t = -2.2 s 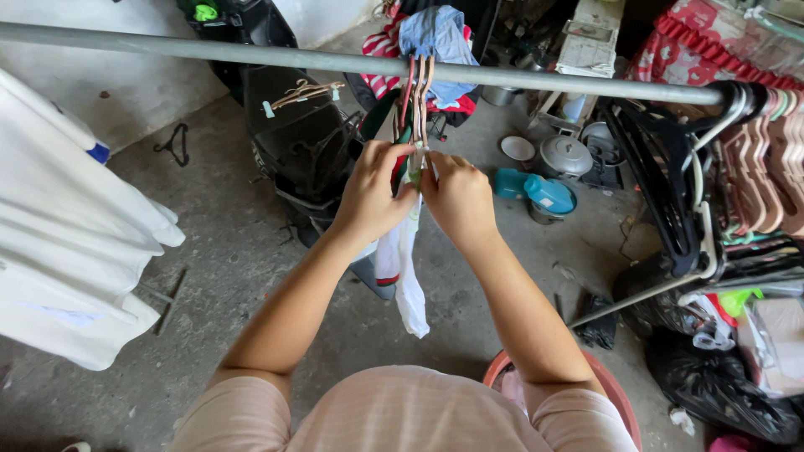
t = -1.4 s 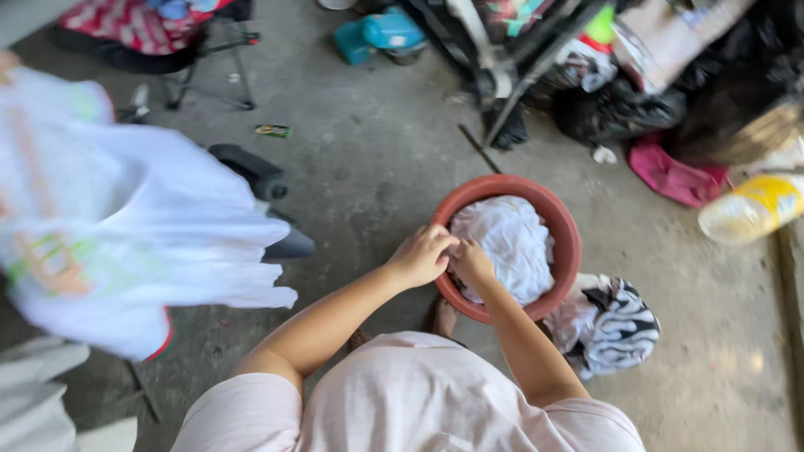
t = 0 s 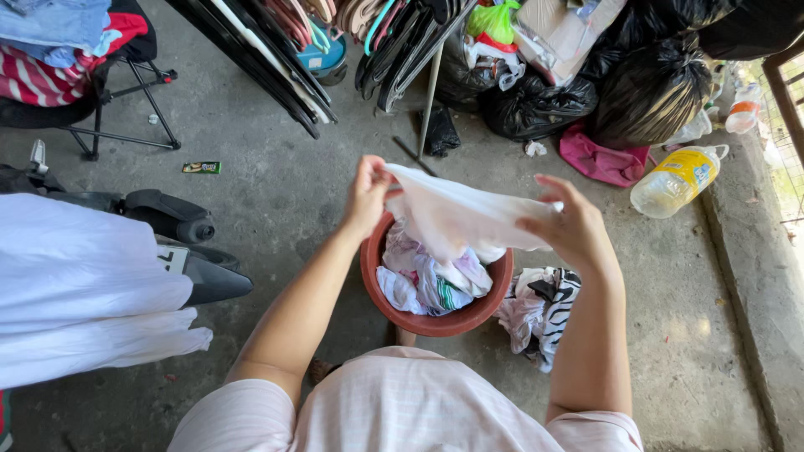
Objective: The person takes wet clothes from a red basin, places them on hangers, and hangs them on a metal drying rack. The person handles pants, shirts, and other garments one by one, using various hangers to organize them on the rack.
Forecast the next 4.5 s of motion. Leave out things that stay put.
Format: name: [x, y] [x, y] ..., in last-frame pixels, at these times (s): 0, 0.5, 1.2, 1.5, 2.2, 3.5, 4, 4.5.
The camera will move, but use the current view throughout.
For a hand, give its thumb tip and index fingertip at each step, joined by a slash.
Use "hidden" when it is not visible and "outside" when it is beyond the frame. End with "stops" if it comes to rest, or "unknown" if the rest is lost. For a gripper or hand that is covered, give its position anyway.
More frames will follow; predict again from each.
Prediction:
plain white shirt: [459, 220] [459, 208] [363, 236] [383, 247] [319, 248] [285, 261] [257, 238] [295, 237]
left hand: [386, 172]/[386, 168] [358, 142]/[351, 139] [385, 247]/[364, 185] [300, 217]/[295, 207] [264, 237]/[270, 243] [107, 237]/[117, 213] [118, 250]/[112, 233] [128, 230]/[137, 211]
right hand: [525, 225]/[542, 184] [573, 172]/[566, 169] [428, 197]/[411, 195] [438, 172]/[434, 165] [365, 221]/[365, 197] [366, 248]/[345, 226] [402, 204]/[390, 148] [391, 237]/[392, 173]

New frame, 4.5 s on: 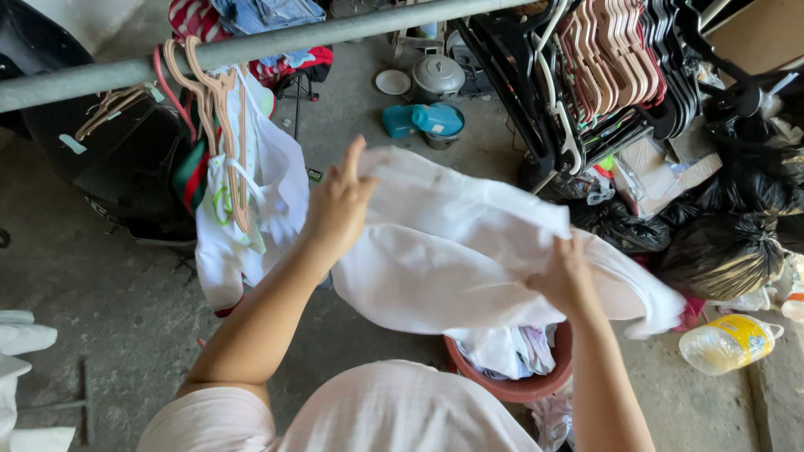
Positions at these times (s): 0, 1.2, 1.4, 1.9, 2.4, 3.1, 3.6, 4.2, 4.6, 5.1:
plain white shirt: [465, 251] [450, 229] [467, 242] [483, 326] [351, 323] [188, 394] [100, 394] [141, 274] outside outside
black plastic hanger: [509, 94] [518, 86] [489, 133] [452, 291] [229, 370] outside outside outside outside outside
left hand: [358, 194]/[370, 183] [350, 181]/[371, 155] [351, 200]/[379, 172] [356, 259]/[377, 232] [193, 409]/[167, 383] outside outside outside outside outside
right hand: [530, 283]/[552, 233] [571, 144]/[581, 142] [607, 203]/[617, 190] [588, 300]/[592, 285] [459, 298]/[437, 293] [135, 376]/[47, 355] outside outside outside outside

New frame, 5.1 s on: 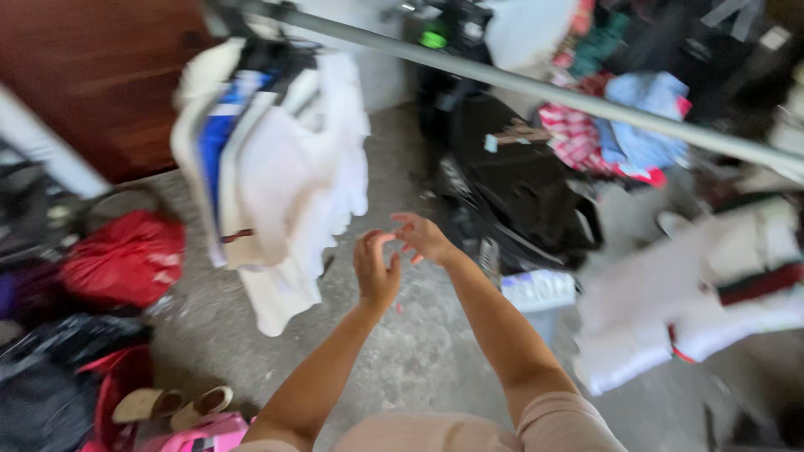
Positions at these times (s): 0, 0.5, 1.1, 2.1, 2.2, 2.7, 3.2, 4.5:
left hand: [394, 253]/[387, 235] [615, 434]/[634, 432] outside outside outside outside outside outside
right hand: [396, 233]/[394, 218] [628, 450]/[632, 440] outside outside outside outside outside outside

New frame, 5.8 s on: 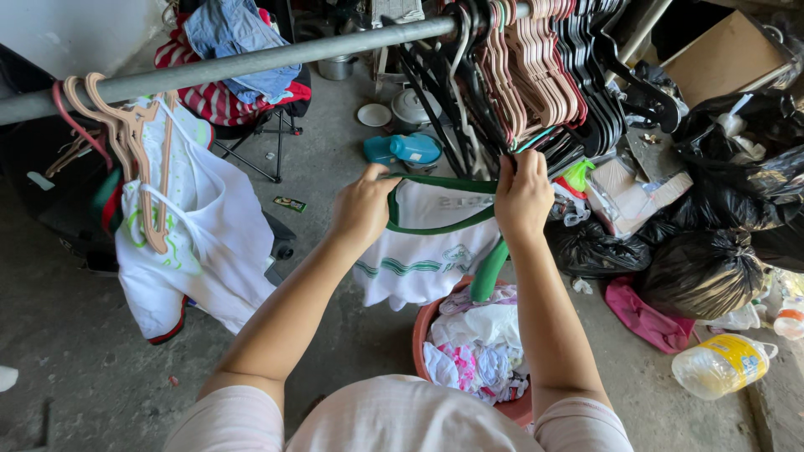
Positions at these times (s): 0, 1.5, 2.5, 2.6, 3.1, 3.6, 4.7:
white shirt with green trim: [433, 245] [463, 356] [458, 318] [460, 321] [348, 322] [197, 418] [61, 447]
black plastic hanger: [459, 113] [582, 359] [521, 291] [529, 295] [334, 302] [175, 378] outside
thin black hanger: [440, 113] [487, 314] [473, 333] stops
left hand: [382, 194]/[398, 179] [457, 334]/[467, 330] [490, 285]/[479, 270] [488, 287]/[477, 270] [293, 301]/[284, 287] [103, 389]/[81, 374] outside
right hand: [505, 157]/[515, 158] [656, 441]/[659, 450] [577, 353]/[581, 338] [492, 335]/[505, 325] [441, 346]/[437, 336] [303, 398]/[310, 388] [115, 381]/[62, 361]

